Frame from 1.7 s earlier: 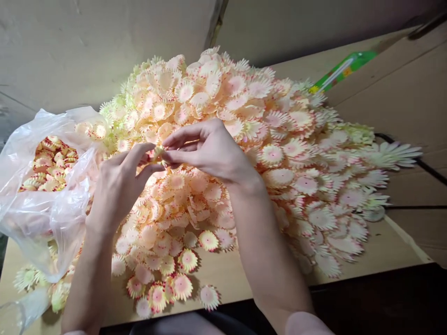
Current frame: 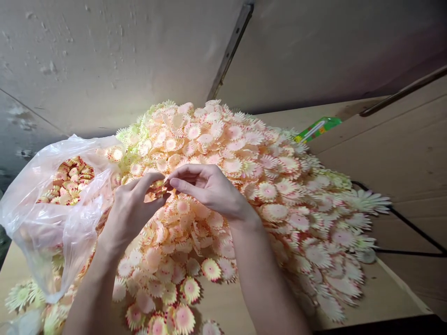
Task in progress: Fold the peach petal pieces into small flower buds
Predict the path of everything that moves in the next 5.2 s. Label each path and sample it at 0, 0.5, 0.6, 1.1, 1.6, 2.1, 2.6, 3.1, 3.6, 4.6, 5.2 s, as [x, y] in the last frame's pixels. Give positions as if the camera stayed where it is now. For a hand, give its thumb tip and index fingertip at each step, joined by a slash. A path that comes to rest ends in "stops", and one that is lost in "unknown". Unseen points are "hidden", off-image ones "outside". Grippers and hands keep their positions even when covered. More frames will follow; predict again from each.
small stack of red-tipped peach petal pieces: [166, 186] [164, 186] [164, 186] [164, 186] [174, 182] [178, 177] [163, 183] [164, 197] [163, 196] [166, 194] [162, 192]
left hand: [162, 195]/[166, 181] [162, 195]/[166, 179] [161, 195]/[166, 180] [160, 193]/[165, 181] [173, 203]/[159, 181] [156, 185]/[152, 194] [165, 188]/[161, 193] [168, 196]/[164, 198] [166, 197]/[164, 199] [162, 196]/[161, 201] [159, 193]/[158, 197]
right hand: [169, 185]/[168, 184] [166, 192]/[171, 183] [166, 193]/[170, 182] [165, 191]/[171, 181] [174, 184]/[182, 177] [181, 176]/[189, 175] [170, 185]/[165, 185] [166, 197]/[162, 192] [165, 197]/[163, 193] [172, 192]/[174, 189] [170, 193]/[170, 190]

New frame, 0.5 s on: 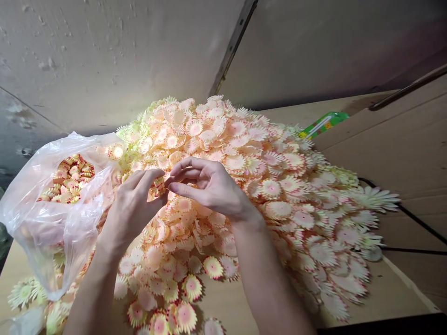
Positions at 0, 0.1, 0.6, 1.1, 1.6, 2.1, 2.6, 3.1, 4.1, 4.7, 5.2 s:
small stack of red-tipped peach petal pieces: [166, 183] [166, 184] [165, 184] [176, 180] [180, 174] [164, 181] [166, 195] [165, 194] [167, 192] [163, 190] [164, 187]
left hand: [163, 193]/[167, 177] [163, 193]/[167, 178] [162, 191]/[167, 178] [175, 201]/[161, 179] [157, 182]/[154, 192] [166, 186]/[163, 191] [169, 194]/[166, 196] [168, 195]/[165, 197] [164, 194]/[162, 199] [160, 191]/[159, 195] [164, 192]/[163, 194]
right hand: [167, 190]/[172, 180] [167, 191]/[172, 180] [166, 189]/[172, 178] [176, 181]/[184, 175] [183, 174]/[191, 172] [171, 182]/[166, 183] [167, 195]/[163, 190] [166, 195]/[164, 191] [173, 190]/[176, 187] [171, 191]/[172, 188] [164, 191]/[174, 185]

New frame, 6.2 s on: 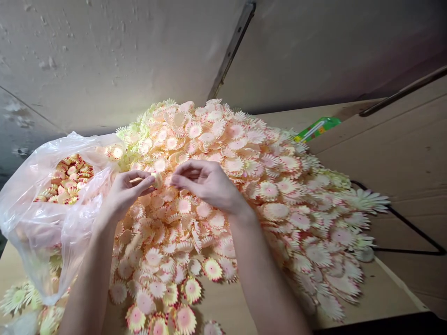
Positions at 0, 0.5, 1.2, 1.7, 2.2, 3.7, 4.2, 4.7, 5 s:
small stack of red-tipped peach petal pieces: [156, 181] [163, 183] [152, 177] [162, 187] [162, 188] [202, 156] [183, 188] [183, 178] [177, 179]
left hand: [158, 179]/[153, 183] [164, 186]/[162, 190] [154, 176]/[147, 183] [163, 187]/[161, 192] [163, 190]/[159, 194] [170, 198]/[143, 147] [164, 205]/[141, 154] [158, 178]/[117, 129] [163, 188]/[129, 136]
right hand: [171, 181]/[175, 178] [163, 188]/[168, 184] [184, 169]/[192, 167] [163, 199]/[166, 185] [163, 199]/[167, 186] [203, 150]/[201, 158] [182, 189]/[182, 196] [184, 180]/[186, 184] [177, 181]/[178, 183]

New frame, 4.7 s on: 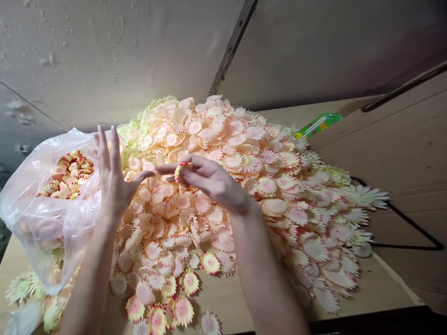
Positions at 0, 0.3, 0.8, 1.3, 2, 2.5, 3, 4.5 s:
small stack of red-tipped peach petal pieces: [180, 172] [175, 173] [169, 178] [164, 180] [164, 178] [156, 176] [158, 178] [158, 185]
left hand: [157, 173]/[116, 124] [162, 183]/[128, 131] [166, 182]/[166, 179] [166, 183]/[162, 180] [166, 184]/[163, 188] [156, 176]/[151, 182] [160, 180]/[156, 184] [157, 187]/[156, 187]
right hand: [181, 174]/[183, 178] [174, 175]/[176, 178] [164, 186]/[173, 174] [163, 192]/[168, 183] [166, 186]/[168, 180] [177, 174]/[180, 170] [161, 182]/[163, 184] [157, 189]/[163, 192]

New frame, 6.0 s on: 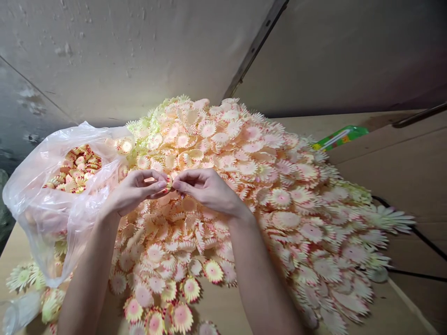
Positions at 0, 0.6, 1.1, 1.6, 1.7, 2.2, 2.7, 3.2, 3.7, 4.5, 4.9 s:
small stack of red-tipped peach petal pieces: [170, 184] [171, 186] [162, 176] [169, 183] [169, 183] [169, 180] [170, 180] [160, 174] [167, 182] [170, 186] [159, 179]
left hand: [170, 186]/[165, 188] [171, 188]/[167, 191] [162, 175]/[156, 182] [171, 184]/[165, 188] [171, 183]/[165, 189] [169, 181]/[163, 188] [169, 182]/[164, 189] [155, 179]/[150, 183] [171, 183]/[166, 189] [170, 188]/[168, 192] [154, 173]/[153, 180]
right hand: [171, 187]/[171, 190] [175, 188]/[177, 192] [197, 159]/[201, 169] [168, 187]/[169, 189] [169, 186]/[169, 189] [172, 185]/[171, 191] [172, 181]/[172, 188] [190, 164]/[191, 171] [164, 184]/[169, 188] [170, 188]/[172, 191] [176, 181]/[178, 183]

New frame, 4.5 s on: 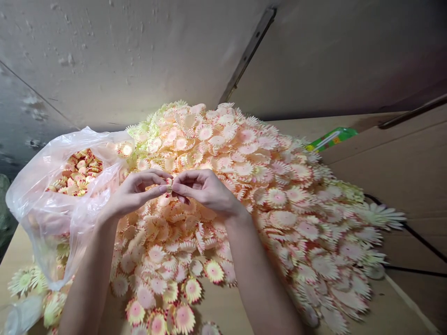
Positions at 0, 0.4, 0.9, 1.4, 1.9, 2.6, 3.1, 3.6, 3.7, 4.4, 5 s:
small stack of red-tipped peach petal pieces: [170, 187] [159, 181] [155, 190] [169, 183] [144, 183] [156, 177] [170, 180] [163, 177] [163, 177] [171, 181] [164, 176]
left hand: [170, 190]/[168, 194] [155, 175]/[153, 182] [162, 184]/[153, 177] [172, 184]/[168, 189] [165, 180]/[160, 186] [167, 178]/[155, 171] [170, 181]/[168, 183] [164, 175]/[161, 178] [164, 175]/[161, 178] [171, 179]/[168, 181] [160, 175]/[157, 178]
right hand: [170, 189]/[172, 193] [176, 182]/[178, 185] [177, 178]/[181, 181] [170, 182]/[171, 188] [184, 168]/[190, 166] [169, 183]/[170, 189] [170, 185]/[170, 189] [189, 172]/[189, 178] [193, 169]/[193, 174] [169, 181]/[171, 186] [188, 175]/[188, 176]

